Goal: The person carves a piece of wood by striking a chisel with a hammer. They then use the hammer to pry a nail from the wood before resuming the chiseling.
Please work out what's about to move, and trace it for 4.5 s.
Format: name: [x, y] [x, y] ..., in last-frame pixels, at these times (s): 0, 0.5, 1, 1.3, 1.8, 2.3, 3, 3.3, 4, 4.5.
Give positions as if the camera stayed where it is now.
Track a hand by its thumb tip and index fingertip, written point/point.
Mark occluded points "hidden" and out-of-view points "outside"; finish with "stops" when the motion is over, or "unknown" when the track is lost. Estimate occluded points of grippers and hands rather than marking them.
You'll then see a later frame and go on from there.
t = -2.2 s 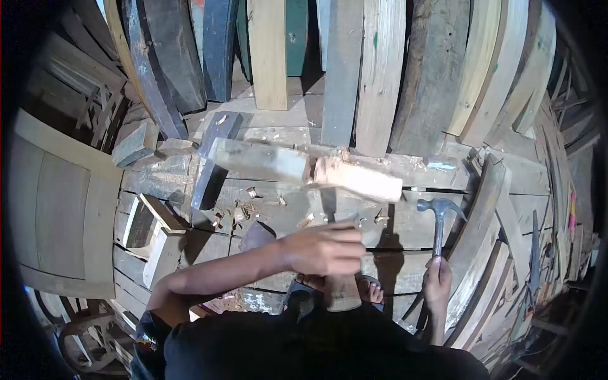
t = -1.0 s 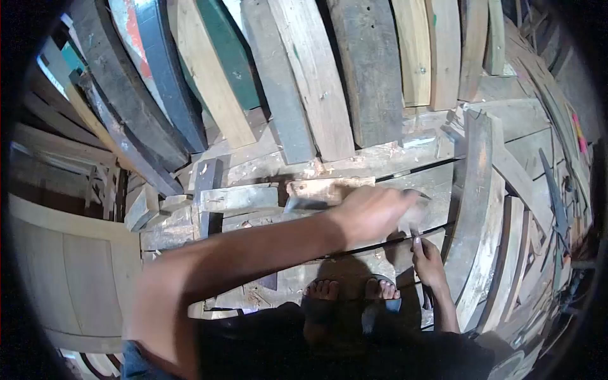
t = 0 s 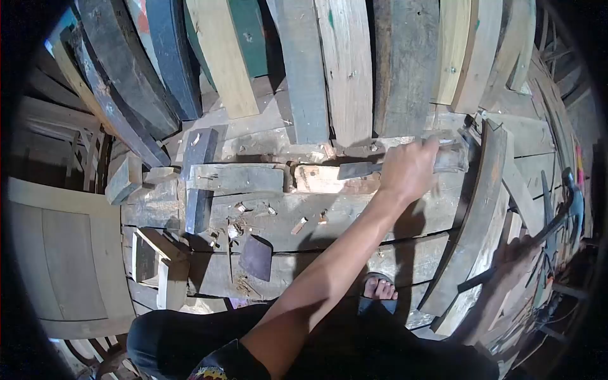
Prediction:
wide chisel with wooden handle: [404, 164] [400, 168] [386, 171] [386, 171] [428, 176] [413, 181] [410, 182] [409, 184] [404, 186] [378, 185]
steel claw hammer: [537, 237] [539, 239] [517, 231] [493, 229] [523, 232] [513, 236] [526, 250] [480, 241] [502, 238] [465, 241]
left hand: [430, 164]/[428, 148] [429, 171]/[423, 155] [411, 174]/[412, 158] [413, 175]/[410, 160] [447, 178]/[448, 156] [430, 187]/[431, 167] [435, 183]/[428, 171] [422, 187]/[427, 173] [416, 191]/[422, 177] [397, 191]/[397, 177]
right hand: [539, 243]/[525, 237] [540, 244]/[524, 239] [516, 238]/[502, 244] [489, 238]/[475, 240] [520, 243]/[508, 247] [515, 250]/[501, 253] [525, 256]/[511, 255] [473, 254]/[464, 255] [497, 255]/[486, 257] [465, 251]/[454, 258]

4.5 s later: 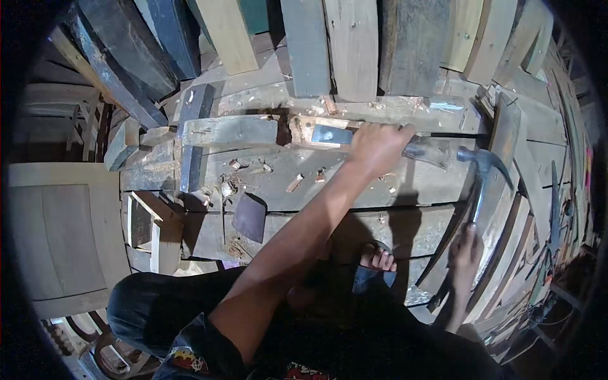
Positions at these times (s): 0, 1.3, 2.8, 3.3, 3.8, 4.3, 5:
wide chisel with wooden handle: [381, 142] [421, 123] [412, 126] [431, 129] [420, 135] [417, 136] [410, 137]
steel claw hammer: [473, 215] [509, 198] [513, 196] [543, 206] [551, 239] [533, 231] [539, 244]
left hand: [402, 150]/[403, 135] [436, 129]/[440, 117] [426, 131]/[431, 117] [451, 143]/[452, 118] [436, 137]/[436, 127] [431, 142]/[432, 126] [426, 141]/[425, 132]
right hand: [473, 225]/[460, 232] [509, 208]/[499, 208] [509, 206]/[493, 215] [542, 216]/[528, 215] [554, 243]/[537, 238] [523, 242]/[510, 240] [538, 245]/[522, 243]

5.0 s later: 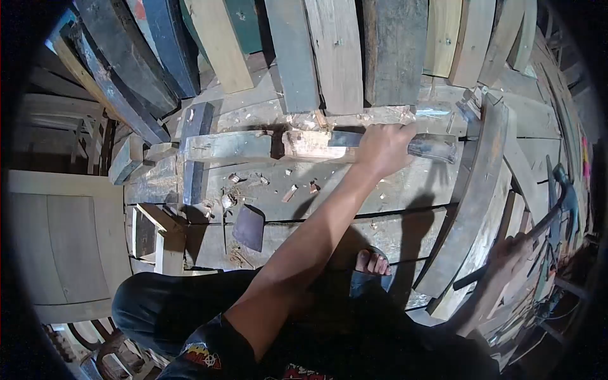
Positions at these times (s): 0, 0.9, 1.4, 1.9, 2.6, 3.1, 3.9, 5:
wide chisel with wooden handle: [393, 143] [368, 136] [431, 153] [426, 157] [424, 156] [421, 158] [417, 158] [422, 157]
steel claw hammer: [530, 235] [486, 210] [523, 240] [485, 224] [489, 229] [490, 225] [526, 240] [522, 235]
left hand: [409, 146]/[407, 137] [385, 139]/[383, 122] [448, 167]/[438, 153] [450, 169]/[448, 151] [444, 166]/[446, 151] [441, 169]/[442, 155] [437, 167]/[435, 156] [438, 167]/[438, 148]
right hand: [528, 236]/[513, 236] [482, 222]/[469, 224] [510, 239]/[504, 227] [493, 226]/[474, 233] [494, 237]/[472, 243] [501, 227]/[482, 238] [530, 245]/[512, 250] [527, 244]/[508, 254]

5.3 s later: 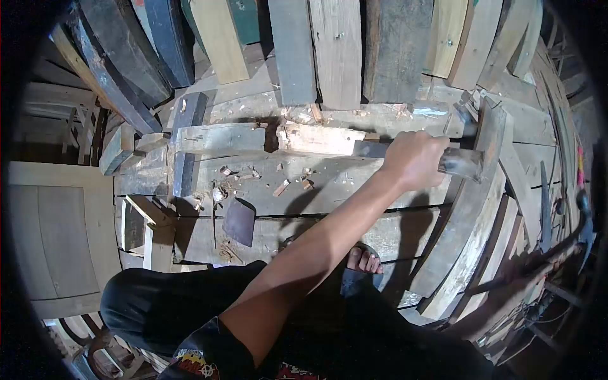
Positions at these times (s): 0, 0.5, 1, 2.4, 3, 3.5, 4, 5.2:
wide chisel with wooden handle: [418, 156] [416, 151] [415, 150] [414, 156] [413, 155] [393, 155] [333, 234] [260, 209]
steel claw hammer: [540, 259] [530, 242] [523, 233] [514, 236] [484, 226] [470, 220] [504, 240] [336, 214]
left hand: [435, 170]/[435, 154] [433, 162]/[434, 148] [430, 161]/[431, 149] [431, 165]/[431, 156] [429, 163]/[429, 153] [411, 166]/[413, 157] [322, 227]/[329, 216] [280, 219]/[278, 201]
right hand: [547, 263]/[529, 261] [533, 248]/[513, 252] [524, 238]/[504, 247] [519, 243]/[501, 249] [486, 229]/[470, 240] [469, 226]/[455, 239] [507, 239]/[490, 248] [340, 224]/[341, 213]

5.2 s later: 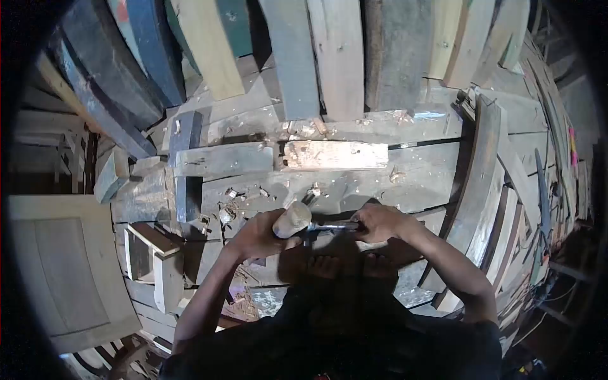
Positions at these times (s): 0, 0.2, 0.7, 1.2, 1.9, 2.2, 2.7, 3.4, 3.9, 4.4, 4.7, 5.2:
wide chisel with wooden handle: [277, 231] [242, 243] [277, 235] [279, 244] [293, 252] [296, 254] [306, 253] [410, 174] [403, 134] [400, 147] [397, 151] [380, 151]
steel claw hammer: [350, 226] [349, 219] [343, 217] [343, 217] [343, 217] [343, 217] [343, 217] [357, 230] [422, 234] [535, 223] [489, 219] [452, 221]
left hand: [300, 240]/[294, 221] [263, 243]/[258, 230] [296, 240]/[292, 220] [296, 251]/[291, 225] [308, 258]/[305, 239] [312, 259]/[307, 247] [316, 263]/[319, 238] [435, 192]/[439, 180] [418, 141]/[411, 116] [426, 155]/[417, 135] [421, 162]/[415, 142] [408, 158]/[398, 145]
right hand: [355, 236]/[354, 224] [361, 227]/[362, 217] [311, 159]/[321, 144] [307, 182]/[301, 157] [309, 180]/[295, 153] [311, 178]/[301, 147] [343, 202]/[343, 183] [361, 232]/[360, 226] [425, 236]/[418, 245] [532, 220]/[523, 219] [491, 220]/[477, 226] [458, 220]/[445, 237]

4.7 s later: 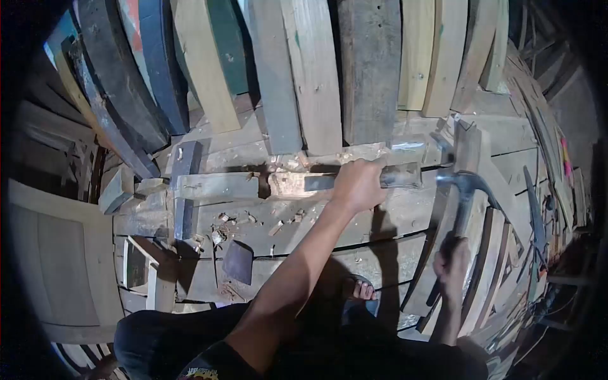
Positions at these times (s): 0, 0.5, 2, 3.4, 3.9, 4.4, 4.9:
wide chisel with wooden handle: [364, 179] [349, 180] [374, 186] [373, 188] [365, 186] [369, 185] [372, 177]
steel claw hammer: [457, 237] [418, 240] [512, 247] [450, 244] [495, 250] [489, 237] [479, 235]
left hand: [387, 188]/[382, 170] [375, 185]/[365, 174] [388, 193]/[388, 178] [383, 196]/[384, 184] [380, 192]/[380, 179] [385, 190]/[386, 176] [387, 184]/[389, 171]
right hand: [461, 238]/[447, 244] [425, 240]/[415, 257] [522, 248]/[502, 252] [456, 247]/[450, 250] [501, 253]/[481, 251] [498, 240]/[478, 247] [486, 241]/[468, 246]

